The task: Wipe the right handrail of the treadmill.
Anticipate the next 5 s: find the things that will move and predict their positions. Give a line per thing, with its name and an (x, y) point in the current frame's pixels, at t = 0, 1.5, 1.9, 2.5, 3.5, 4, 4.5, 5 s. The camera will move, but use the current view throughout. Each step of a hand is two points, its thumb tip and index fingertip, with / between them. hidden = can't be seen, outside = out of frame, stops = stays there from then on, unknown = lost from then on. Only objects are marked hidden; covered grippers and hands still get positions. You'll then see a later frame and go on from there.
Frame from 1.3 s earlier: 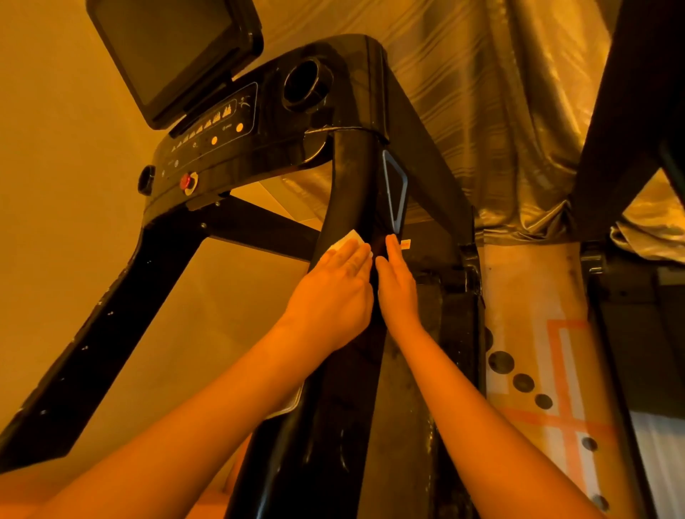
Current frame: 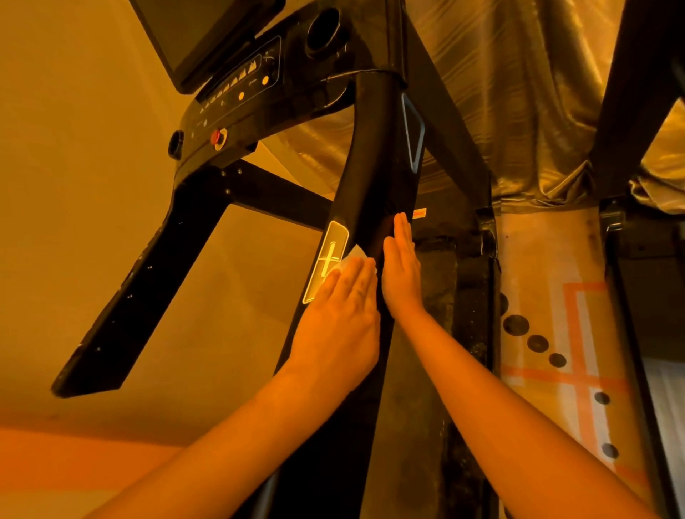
small white wipe: (354, 256) (323, 379) (293, 462) (281, 503) (343, 267) (400, 115) (396, 87) (397, 86)
left hand: (379, 302)/(374, 253) (363, 446)/(356, 378) outside/(318, 476) outside/(303, 511) (299, 304)/(298, 255) (368, 199)/(365, 163) (379, 165)/(374, 129) (379, 164)/(373, 127)
right hand: (391, 236)/(399, 215) (382, 279)/(396, 253) (370, 295)/(385, 266) (372, 294)/(385, 266) (355, 275)/(352, 260) (405, 110)/(399, 111) (398, 77)/(394, 89) (396, 96)/(395, 72)

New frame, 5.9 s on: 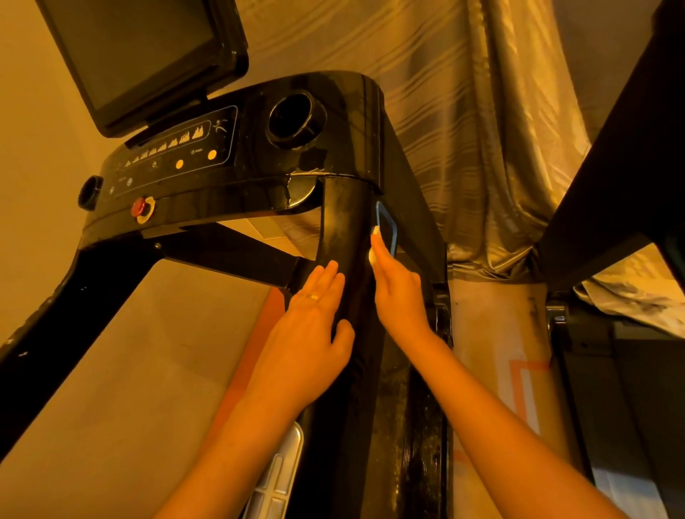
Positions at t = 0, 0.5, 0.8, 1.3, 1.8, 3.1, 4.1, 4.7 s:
small white wipe: (374, 246) (375, 234) (373, 216) (370, 258) (369, 280) (367, 309) (360, 370) (349, 430)
left hand: (348, 311)/(344, 258) (348, 311)/(344, 259) (347, 312)/(343, 261) (345, 315)/(340, 264) (339, 331)/(336, 280) (336, 350)/(331, 296) (311, 457)/(318, 383) (309, 459)/(317, 389)
right hand: (377, 263)/(381, 228) (373, 248)/(376, 216) (375, 222)/(377, 196) (374, 263)/(378, 233) (371, 291)/(374, 261) (369, 321)/(375, 290) (361, 388)/(366, 348) (346, 452)/(355, 405)

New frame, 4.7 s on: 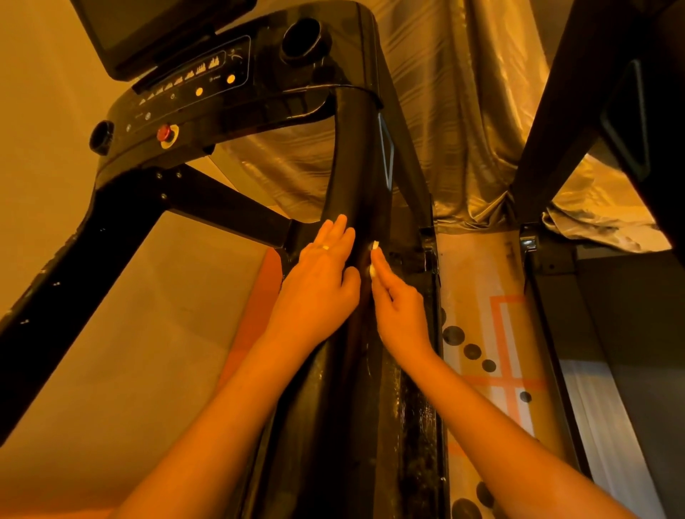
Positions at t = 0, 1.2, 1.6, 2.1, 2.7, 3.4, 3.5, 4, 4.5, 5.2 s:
small white wipe: (374, 260) (374, 265) (372, 293) (371, 312) (365, 356) (359, 442) (360, 429) (350, 513) outside (412, 234)
left hand: (351, 264)/(351, 220) (342, 311)/(341, 264) (336, 338)/(334, 277) (333, 365)/(336, 309) (333, 365)/(336, 309) (334, 381)/(340, 326) (332, 412)/(336, 347) (324, 458)/(334, 380) (321, 453)/(335, 379) (356, 260)/(361, 216)
right hand: (373, 274)/(376, 244) (377, 276)/(380, 249) (374, 304)/(377, 272) (373, 324)/(376, 292) (367, 373)/(370, 335) (362, 465)/(365, 418) (363, 450)/(366, 402) outside/(358, 491) outside (418, 235)/(419, 218)

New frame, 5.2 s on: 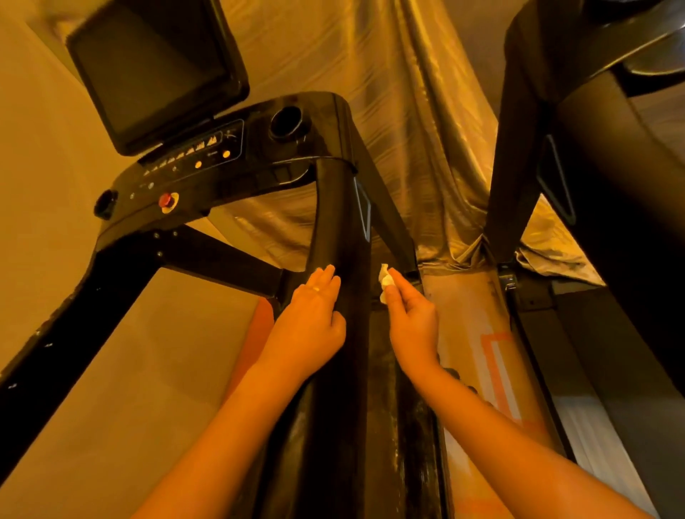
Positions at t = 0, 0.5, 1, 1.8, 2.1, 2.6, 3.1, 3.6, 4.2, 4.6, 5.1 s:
small white wipe: (385, 281) (382, 230) (357, 184) (364, 223) (365, 206) (363, 189) (366, 240) (366, 239) (366, 249) (366, 266) (366, 271)
left hand: (336, 307)/(338, 268) (344, 253)/(337, 219) (345, 250)/(338, 214) (345, 250)/(339, 215) (346, 248)/(340, 214) (345, 249)/(340, 216) (344, 249)/(339, 217) (343, 249)/(338, 216) (344, 249)/(339, 217) (343, 250)/(340, 220) (342, 299)/(338, 256)
right hand: (390, 282)/(391, 267) (386, 227)/(387, 222) (359, 188)/(356, 177) (366, 232)/(367, 216) (368, 207)/(367, 200) (367, 191)/(366, 182) (369, 248)/(369, 234) (367, 246)/(368, 232) (368, 254)/(370, 240) (368, 276)/(370, 257) (367, 275)/(368, 260)

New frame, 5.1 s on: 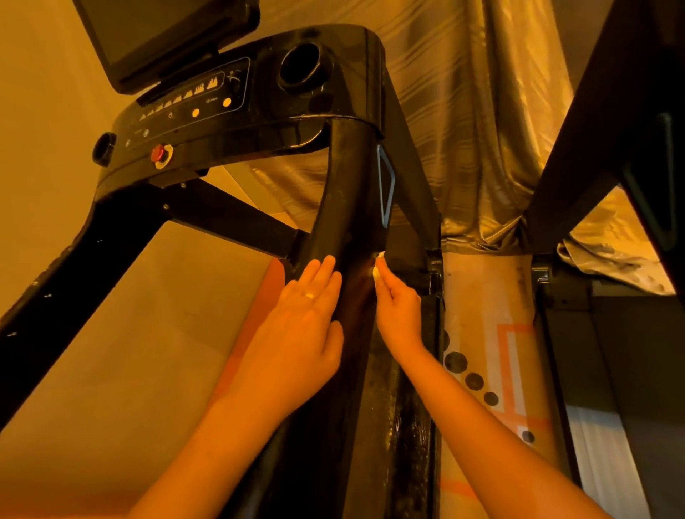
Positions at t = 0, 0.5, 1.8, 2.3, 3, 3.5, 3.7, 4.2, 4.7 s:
small white wipe: (378, 266) (377, 269) (371, 310) (370, 321) (360, 376) (359, 391) (354, 412) (343, 481) outside
left hand: (339, 311)/(341, 256) (335, 312)/(340, 257) (311, 415)/(304, 343) (310, 413)/(303, 341) (292, 481)/(290, 400) (290, 479)/(289, 398) outside/(265, 460) outside/(255, 470) outside/(253, 477)
right hand: (379, 273)/(382, 252) (379, 272)/(382, 256) (373, 317)/(377, 296) (372, 327)/(376, 305) (365, 392)/(369, 361) (361, 408)/(368, 375) (357, 432)/(364, 397) (344, 500)/(351, 457) outside

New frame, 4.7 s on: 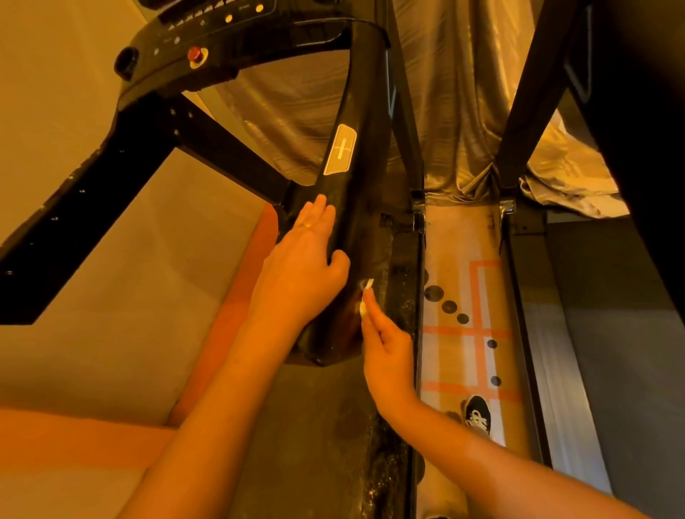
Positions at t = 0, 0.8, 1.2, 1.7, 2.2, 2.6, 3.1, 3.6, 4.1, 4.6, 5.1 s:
small white wipe: (365, 299) (352, 293) (250, 300) (273, 341) (287, 347) (289, 372) (299, 374) (309, 361) (288, 367) (302, 367) (314, 353)
left hand: (339, 245)/(331, 195) (315, 238)/(314, 198) (261, 307)/(252, 277) (268, 360)/(257, 335) (311, 365)/(278, 357) (317, 383)/(264, 371) (346, 367)/(284, 371) (357, 348)/(292, 366) (335, 370)/(279, 361) (343, 367)/(284, 366) (343, 354)/(298, 351)
right hand: (363, 312)/(366, 284) (358, 310)/(355, 278) (279, 321)/(261, 310) (296, 317)/(264, 303) (308, 320)/(268, 298) (311, 318)/(271, 297) (309, 335)/(262, 309) (332, 351)/(263, 331) (329, 354)/(262, 329) stops

